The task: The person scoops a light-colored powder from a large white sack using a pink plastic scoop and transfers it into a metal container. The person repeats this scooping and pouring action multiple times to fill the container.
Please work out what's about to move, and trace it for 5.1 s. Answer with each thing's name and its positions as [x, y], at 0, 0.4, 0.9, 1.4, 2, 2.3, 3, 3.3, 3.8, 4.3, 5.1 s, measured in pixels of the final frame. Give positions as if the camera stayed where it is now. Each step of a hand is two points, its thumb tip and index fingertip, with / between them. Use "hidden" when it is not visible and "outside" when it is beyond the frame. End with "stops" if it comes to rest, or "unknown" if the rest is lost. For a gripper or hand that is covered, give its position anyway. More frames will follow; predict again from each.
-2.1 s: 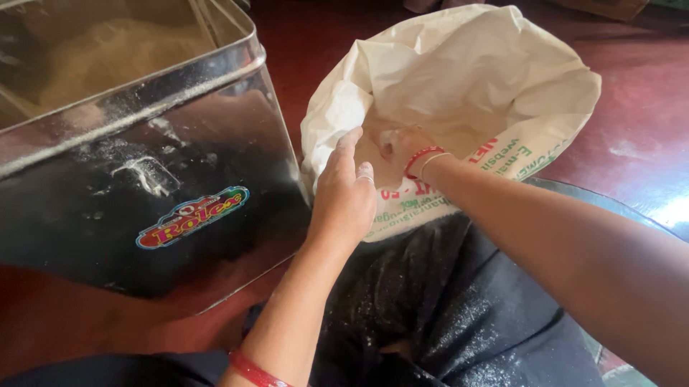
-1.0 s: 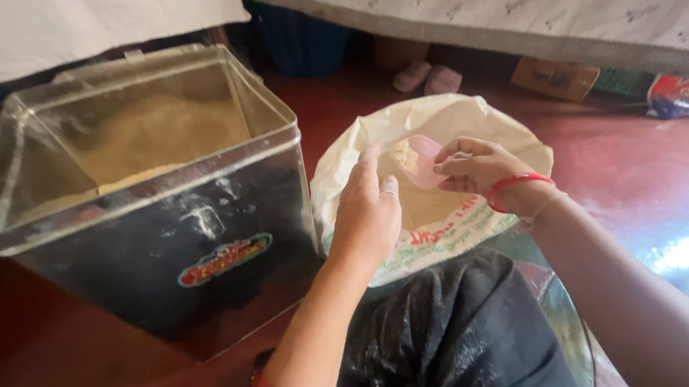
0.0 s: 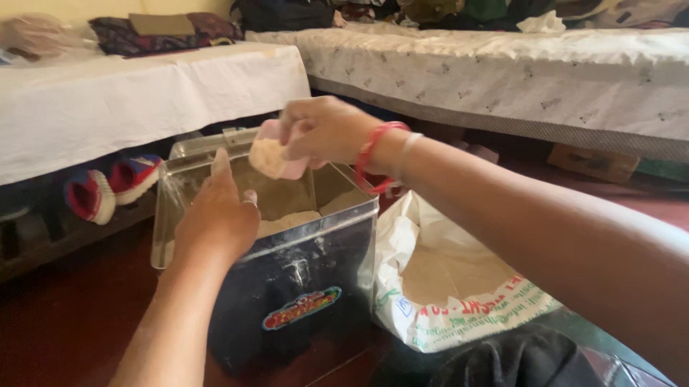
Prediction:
pink plastic scoop: [278, 152] [254, 180] [243, 190] [322, 128] [446, 240] [438, 264] [410, 268] [423, 266] [457, 240] [442, 138] [283, 176]
left hand: [248, 193]/[213, 149] [231, 200]/[199, 152] [219, 206]/[223, 177] [243, 198]/[228, 187] [248, 195]/[235, 189] [251, 195]/[238, 191] [249, 188]/[243, 194] [252, 188]/[244, 194] [247, 188]/[238, 195] [245, 191]/[235, 186] [235, 207]/[225, 187]
right hand: [291, 156]/[290, 146] [261, 196]/[260, 189] [251, 222]/[249, 209] [336, 119]/[323, 106] [474, 228]/[471, 230] [442, 254]/[447, 248] [413, 259]/[408, 251] [432, 255]/[428, 251] [484, 233]/[479, 232] [486, 125]/[470, 123] [278, 188]/[263, 170]

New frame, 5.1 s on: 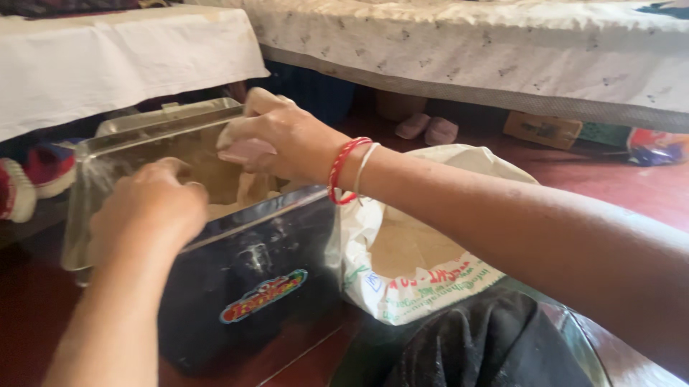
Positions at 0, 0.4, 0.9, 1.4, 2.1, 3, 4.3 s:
pink plastic scoop: [245, 151] [253, 145] [276, 95] [445, 182] [401, 241] [392, 252] [331, 90]
left hand: [192, 187]/[180, 166] [184, 192]/[170, 153] [183, 188]/[176, 152] [193, 189]/[185, 166] [204, 167]/[195, 160] [204, 168]/[195, 163] [190, 182]/[193, 173]
right hand: [241, 165]/[222, 145] [249, 166]/[236, 152] [306, 86]/[299, 60] [484, 176]/[474, 167] [402, 238]/[402, 232] [395, 245]/[393, 236] [379, 69]/[367, 63]

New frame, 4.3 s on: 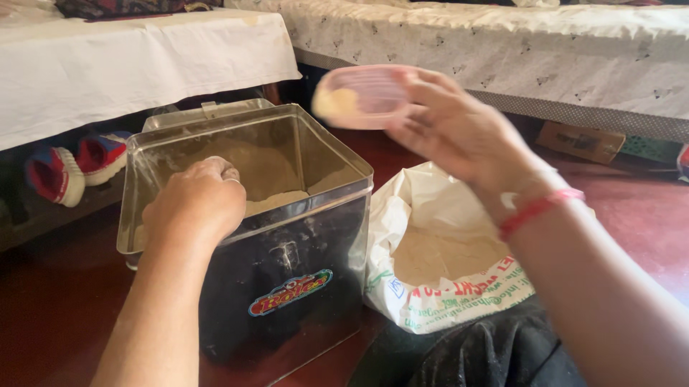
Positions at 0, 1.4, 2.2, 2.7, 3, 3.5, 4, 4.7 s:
pink plastic scoop: [364, 97] [256, 156] [255, 159] [259, 153] [266, 145] [261, 159] [261, 154] [385, 82]
left hand: [227, 178]/[228, 170] [204, 183]/[209, 144] [205, 185]/[214, 148] [210, 181]/[163, 121] [214, 173]/[142, 105] [210, 177]/[209, 142] [217, 170]/[189, 130] [225, 174]/[197, 138]
right hand: [413, 78]/[401, 71] [253, 156]/[241, 133] [251, 182]/[234, 149] [257, 181]/[239, 146] [249, 150]/[254, 130] [250, 165]/[245, 138] [259, 153]/[258, 127] [439, 77]/[430, 67]

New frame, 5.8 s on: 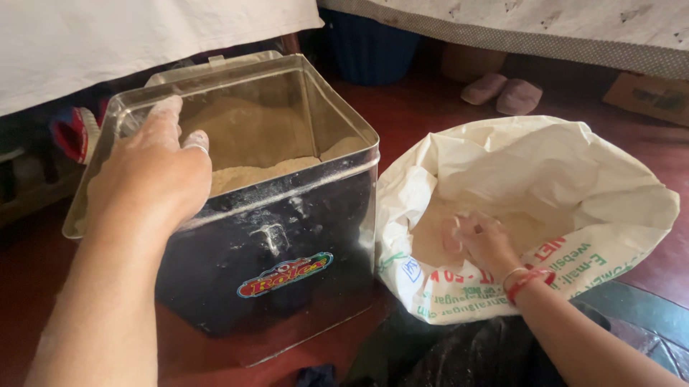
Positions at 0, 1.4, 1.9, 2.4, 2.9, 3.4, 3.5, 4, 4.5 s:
pink plastic scoop: [452, 236] [525, 181] [387, 34] [249, 118] [247, 166] hidden hidden hidden hidden
left hand: [200, 136]/[168, 95] [193, 138]/[166, 102] [193, 144]/[181, 119] [185, 139]/[144, 86] [181, 164]/[193, 120] [231, 161]/[225, 151] [252, 182]/[253, 179] [272, 185]/[270, 180] [257, 186]/[254, 186]
right hand: [458, 227]/[463, 219] [574, 181]/[557, 172] [448, 1]/outside [244, 138]/[214, 98] [256, 150]/[231, 143] [271, 141]/[263, 130] [278, 126]/[269, 117] [306, 78]/[291, 75] [294, 99]/[284, 104]

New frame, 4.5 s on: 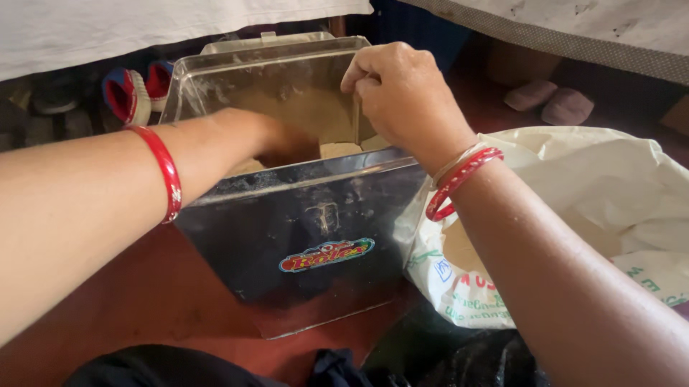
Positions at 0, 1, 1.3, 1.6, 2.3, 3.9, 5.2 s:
pink plastic scoop: hidden [307, 113] [312, 111] [319, 114] [323, 131] [480, 213] [516, 194]
left hand: [299, 163]/[295, 162] [294, 70]/[296, 87] [306, 66]/[323, 84] [305, 68]/[323, 91] [338, 96]/[333, 108] [331, 99]/[308, 107] [339, 110]/[307, 119]
right hand: [362, 77]/[350, 81] [350, 82]/[342, 47] [328, 103]/[309, 56] [330, 90]/[319, 54] [305, 111]/[330, 90] [477, 221]/[485, 216] [528, 216]/[540, 213]

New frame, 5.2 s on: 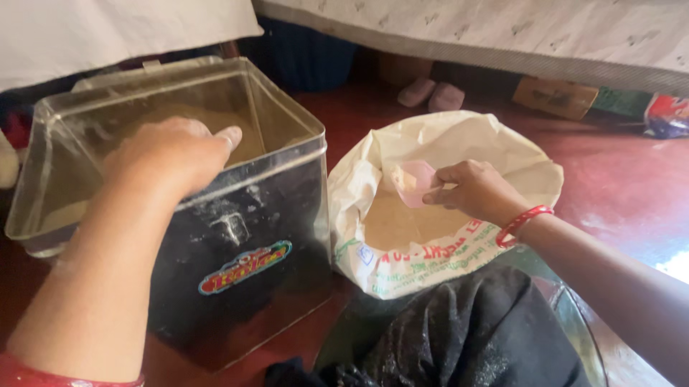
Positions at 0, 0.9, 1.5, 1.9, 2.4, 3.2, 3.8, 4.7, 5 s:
pink plastic scoop: [415, 183] [186, 91] [186, 128] [191, 133] [200, 129] [205, 66] [423, 190] [378, 234] [374, 230]
left hand: [233, 129]/[206, 143] [110, 71]/[123, 102] [109, 55]/[123, 82] [135, 66]/[153, 107] [162, 78]/[152, 99] [167, 71]/[133, 84] [205, 112]/[189, 141] [214, 114]/[197, 140] [209, 115]/[195, 140]
right hand: [427, 200]/[436, 195] [195, 75]/[216, 96] [226, 102]/[216, 129] [228, 110]/[213, 140] [225, 103]/[215, 133] [224, 47]/[239, 72] [432, 191]/[435, 172] [381, 245]/[387, 241] [374, 248]/[383, 239]

